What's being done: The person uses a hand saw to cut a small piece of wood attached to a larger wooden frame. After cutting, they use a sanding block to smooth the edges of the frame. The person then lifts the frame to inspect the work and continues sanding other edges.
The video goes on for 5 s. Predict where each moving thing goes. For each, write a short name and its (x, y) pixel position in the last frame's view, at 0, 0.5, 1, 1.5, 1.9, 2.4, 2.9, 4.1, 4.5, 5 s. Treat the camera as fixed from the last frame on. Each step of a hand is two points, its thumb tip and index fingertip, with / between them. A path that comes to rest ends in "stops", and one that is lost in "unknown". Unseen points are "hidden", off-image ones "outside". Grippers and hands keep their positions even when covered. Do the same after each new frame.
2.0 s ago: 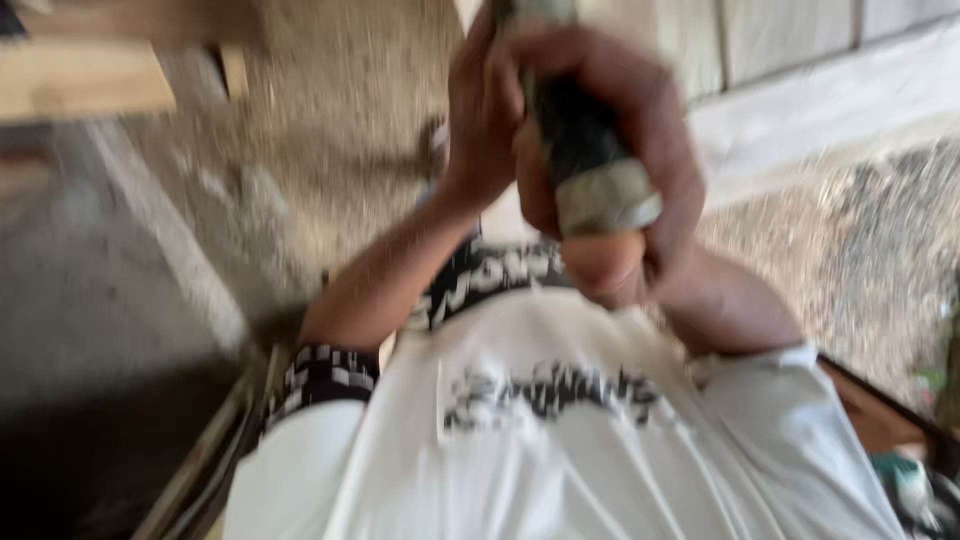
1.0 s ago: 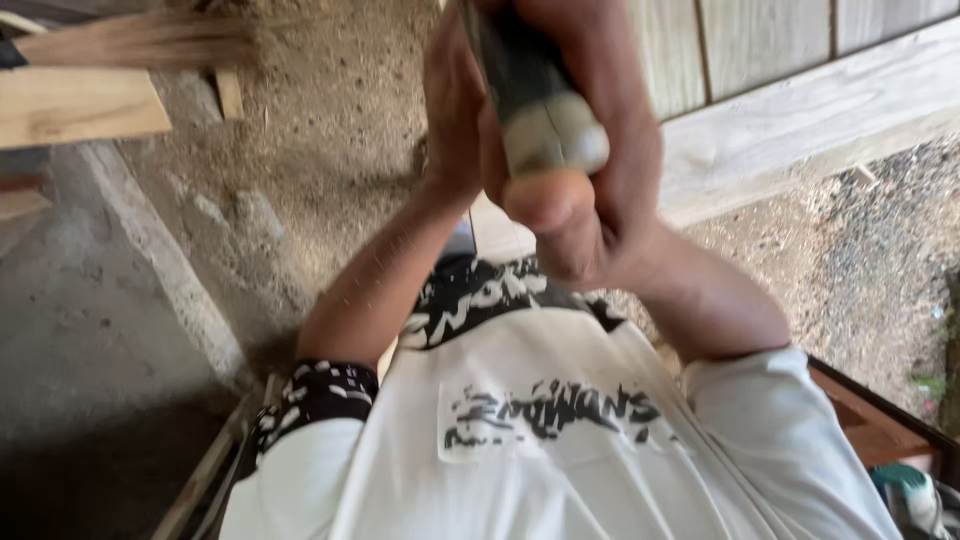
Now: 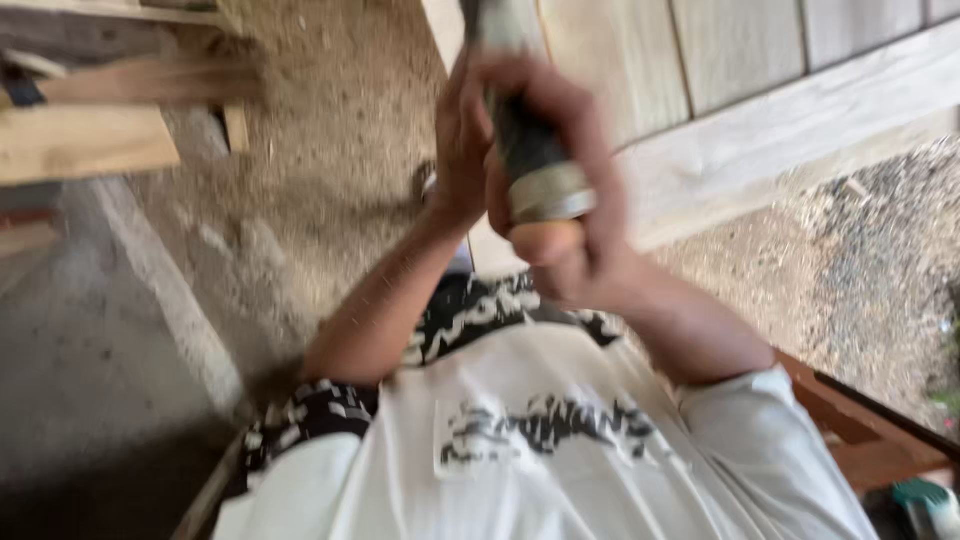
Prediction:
hand saw with green and cream handle: (518, 112) (510, 113) (493, 67) (478, 84) (487, 141) (490, 146) (506, 157) (487, 124) (511, 162) (497, 120)
left hand: (500, 119)/(499, 78) (497, 131)/(497, 96) (502, 96)/(500, 49) (476, 81)/(473, 55) (469, 56)/(473, 62) (473, 63)/(462, 39) (498, 88)/(481, 54) (516, 115)/(495, 76) (502, 83)/(485, 50) (485, 30)/(477, 13)
right hand: (528, 236)/(496, 111) (520, 227)/(493, 113) (505, 171)/(493, 56) (486, 103)/(468, 44) (505, 74)/(490, 25) (511, 80)/(496, 23) (540, 118)/(515, 47) (490, 190)/(474, 112) (501, 147)/(481, 105) (492, 59)/(481, 22)

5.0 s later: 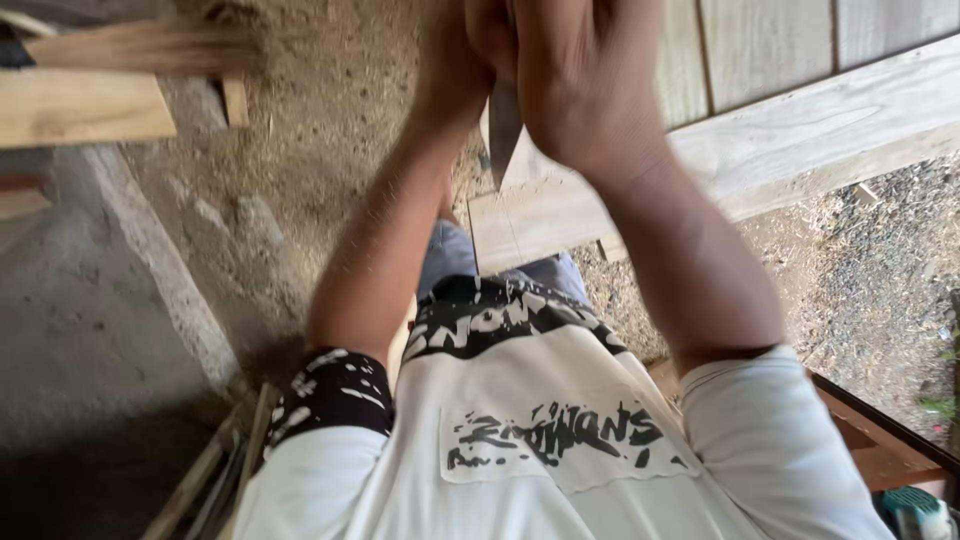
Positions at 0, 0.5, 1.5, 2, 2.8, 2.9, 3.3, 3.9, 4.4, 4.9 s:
hand saw with green and cream handle: (506, 105) (503, 120) (534, 53) (525, 222) (557, 341) (547, 349) (558, 346) (525, 259) (517, 222) (516, 246)
left hand: (496, 7)/outside (495, 31)/(494, 18) (497, 79)/(489, 41) (507, 193)/(506, 161) (458, 195)/(455, 190) (457, 191)/(459, 196) (467, 187)/(465, 203) stops
right hand: (504, 36)/outside (474, 45)/(473, 3) (529, 148)/(536, 44) (549, 308)/(528, 230) (575, 496)/(615, 425) (560, 488)/(611, 407) (549, 445)/(575, 375) (516, 326)/(541, 271) (512, 312)/(531, 257) (512, 314)/(531, 261)

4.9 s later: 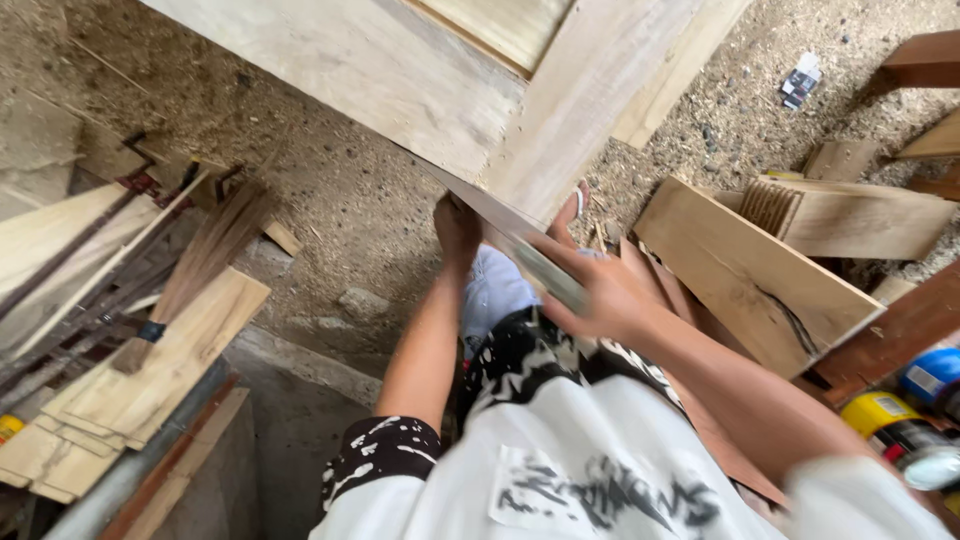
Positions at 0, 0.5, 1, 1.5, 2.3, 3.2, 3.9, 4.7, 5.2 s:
hand saw with green and cream handle: (510, 237) (555, 262) (620, 309) (648, 329) (492, 213) (654, 332) (540, 249) (492, 217) (494, 211)
right hand: (552, 304)/(536, 239) (606, 339)/(582, 274) (672, 394)/(643, 319) (702, 411)/(676, 341) (561, 291)/(537, 231) (728, 429)/(698, 352) (597, 313)/(570, 260) (537, 285)/(523, 225) (535, 276)/(518, 219)

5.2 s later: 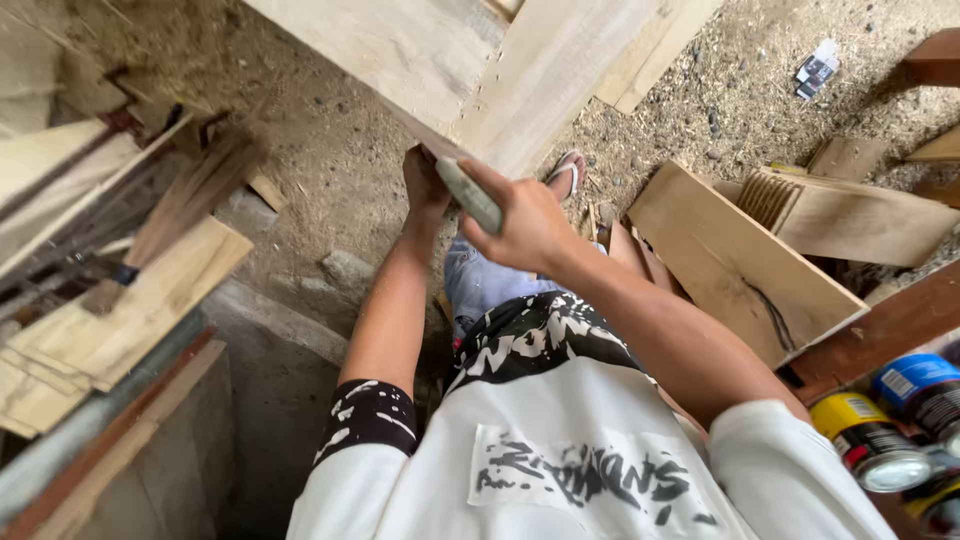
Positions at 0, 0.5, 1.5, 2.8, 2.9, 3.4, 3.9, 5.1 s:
hand saw with green and cream handle: (446, 162) (471, 182) (604, 283) (496, 197) (496, 198) (448, 172) (509, 206) (482, 180)
left hand: (437, 143)/(445, 148) (423, 142)/(434, 152) (409, 139)/(425, 153) (413, 139)/(429, 154) (411, 128)/(427, 142) (420, 149)/(423, 157) (418, 145)/(432, 159) (413, 142)/(422, 155)
right hand: (487, 234)/(472, 173) (537, 263)/(517, 202) (666, 376)/(641, 304) (560, 282)/(538, 217) (557, 287)/(540, 221) (496, 245)/(480, 184) (577, 288)/(552, 228) (545, 260)/(520, 198)

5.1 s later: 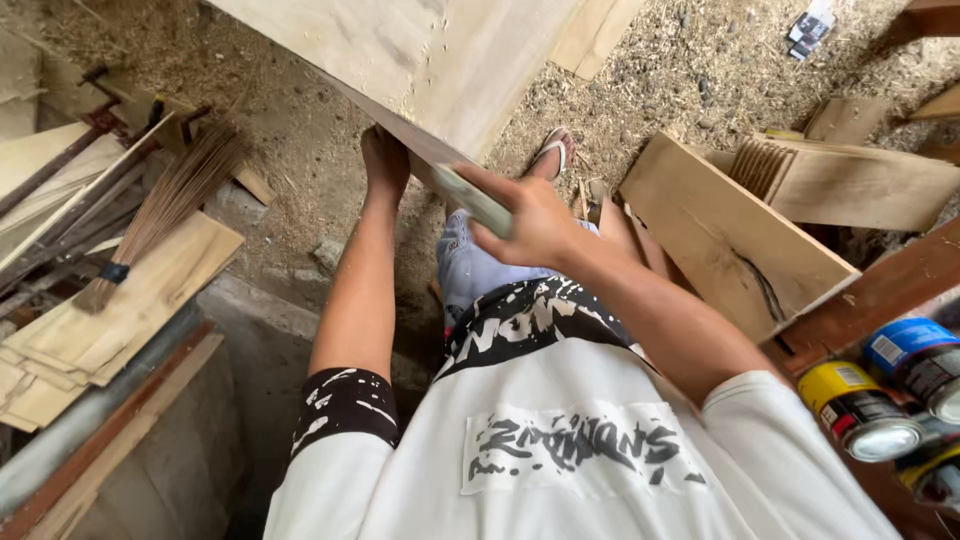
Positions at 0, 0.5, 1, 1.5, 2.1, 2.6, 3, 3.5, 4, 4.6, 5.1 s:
hand saw with green and cream handle: (430, 158) (496, 196) (536, 235) (601, 273) (574, 259) (433, 177) (495, 220) (345, 173) (346, 180) (138, 145) (118, 85)
left hand: (391, 129)/(401, 142) (388, 126)/(401, 134) (382, 128)/(401, 139) (378, 135)/(394, 142) (378, 124)/(401, 141) (397, 109)/(409, 124) (393, 131)/(414, 144) (335, 126)/(335, 106) (302, 122)/(311, 105) (158, 60)/(180, 67) (175, 21)/(200, 19)
right hand: (500, 239)/(471, 175) (570, 279)/(540, 218) (608, 320)/(582, 261) (675, 362)/(648, 301) (644, 357)/(621, 288) (493, 259)/(474, 194) (558, 297)/(535, 233) (344, 197)/(330, 118) (251, 197)/(240, 155) (111, 360)/outside outside

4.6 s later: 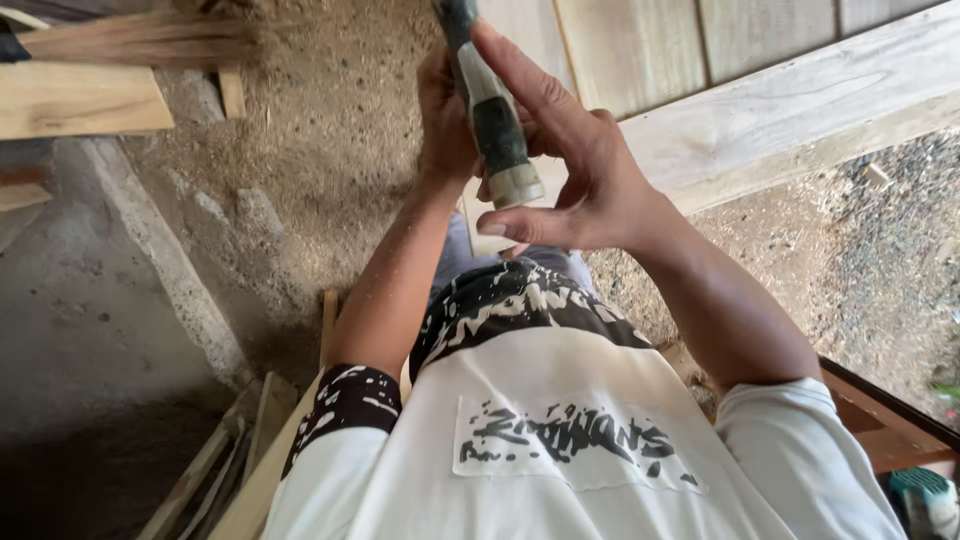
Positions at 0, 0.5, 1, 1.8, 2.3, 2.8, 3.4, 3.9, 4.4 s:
hand saw with green and cream handle: (486, 105) (462, 47) (456, 53) (526, 98) (474, 98) (495, 45) (548, 38) (538, 48) (528, 42)
left hand: (487, 55)/(488, 66) (475, 27)/(482, 36) (499, 25)/(481, 8) (494, 8)/(493, 2) (474, 71)/(475, 73) (484, 32)/(476, 22) (508, 20)/(495, 1) (505, 32)/(495, 29) unknown
right hand: (498, 237)/(499, 55) (492, 110)/(444, 26) (473, 85)/(437, 11) (501, 115)/(464, 52) (482, 125)/(459, 97) (529, 117)/(478, 15) (582, 105)/(518, 9) (556, 127)/(504, 18) (535, 81)/(505, 2)

